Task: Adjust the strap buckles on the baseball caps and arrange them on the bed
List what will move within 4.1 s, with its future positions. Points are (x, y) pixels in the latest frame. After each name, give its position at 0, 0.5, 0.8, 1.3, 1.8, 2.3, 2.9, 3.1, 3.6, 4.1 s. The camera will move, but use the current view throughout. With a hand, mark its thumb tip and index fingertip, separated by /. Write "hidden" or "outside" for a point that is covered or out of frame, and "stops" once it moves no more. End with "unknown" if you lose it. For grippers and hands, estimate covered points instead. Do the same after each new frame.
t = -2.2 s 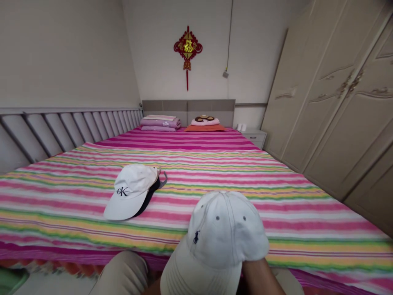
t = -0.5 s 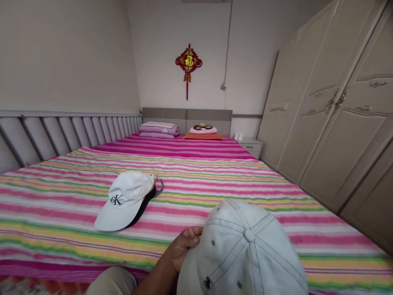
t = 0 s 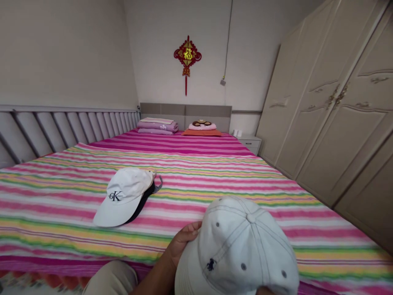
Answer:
pale blue Polo baseball cap: (236, 251) (219, 237) (214, 231) (217, 233) (222, 239) (228, 237) (258, 207) (261, 199) (263, 203) (265, 205)
left hand: (199, 236)/(207, 229) (196, 228)/(206, 222) (196, 225)/(210, 222) (193, 218)/(207, 214) (199, 213)/(226, 223) (204, 211)/(228, 216) (216, 213)/(225, 218) (221, 219)/(225, 223) (223, 222)/(226, 224) (224, 225)/(226, 226)

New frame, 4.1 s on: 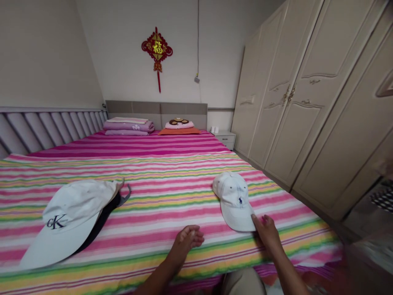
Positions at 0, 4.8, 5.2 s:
pale blue Polo baseball cap: (235, 200) (217, 212) (217, 212)
white CK baseball cap: (70, 219) (158, 265) (159, 278)
left hand: (195, 230)/(198, 230) (115, 264)/(126, 257) (116, 255)/(128, 241)
right hand: (253, 215)/(257, 214) (180, 238)/(181, 231) (195, 246)/(185, 250)

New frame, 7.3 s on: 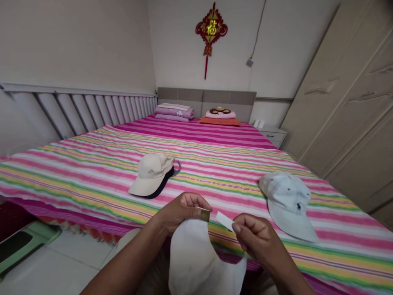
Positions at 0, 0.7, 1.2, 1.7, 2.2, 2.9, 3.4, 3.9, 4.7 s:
white CK baseball cap: (204, 258) (203, 262) (202, 264) (202, 266) (202, 268) (200, 269) stops
left hand: (205, 213)/(208, 209) (203, 217)/(207, 212) (205, 218)/(208, 213) (204, 231)/(209, 215) (207, 230)/(210, 216) (210, 229)/(212, 218) (211, 230)/(213, 219) (211, 231)/(212, 219) (209, 230)/(210, 218)
right hand: (231, 221)/(236, 236) (225, 226)/(233, 238) (224, 224)/(228, 236) (222, 225)/(227, 237) (221, 226)/(227, 240) (217, 224)/(219, 233) stops

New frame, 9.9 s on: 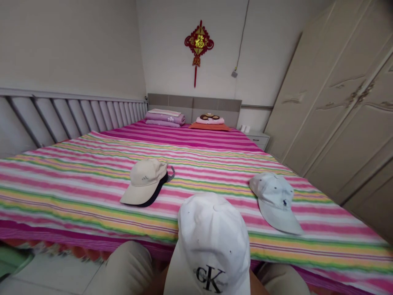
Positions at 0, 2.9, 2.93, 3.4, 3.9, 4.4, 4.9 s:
white CK baseball cap: hidden (227, 241) (226, 239) (223, 209) (235, 189) (239, 189) (240, 192)

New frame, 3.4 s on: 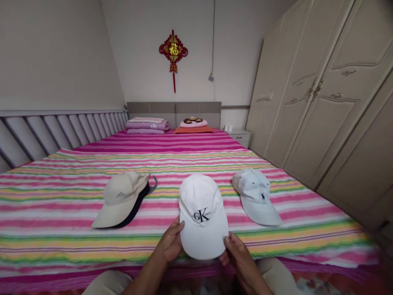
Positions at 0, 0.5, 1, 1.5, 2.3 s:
white CK baseball cap: (203, 216) (216, 191) (220, 191) (222, 194) (224, 196)
left hand: (187, 223)/(188, 212) (205, 198)/(204, 191) (210, 197)/(205, 191) (211, 201)/(206, 196) (207, 216)/(205, 210)
right hand: (225, 234)/(221, 238) (230, 207)/(233, 210) (234, 207)/(239, 207) (237, 213)/(242, 212) (241, 219)/(243, 217)

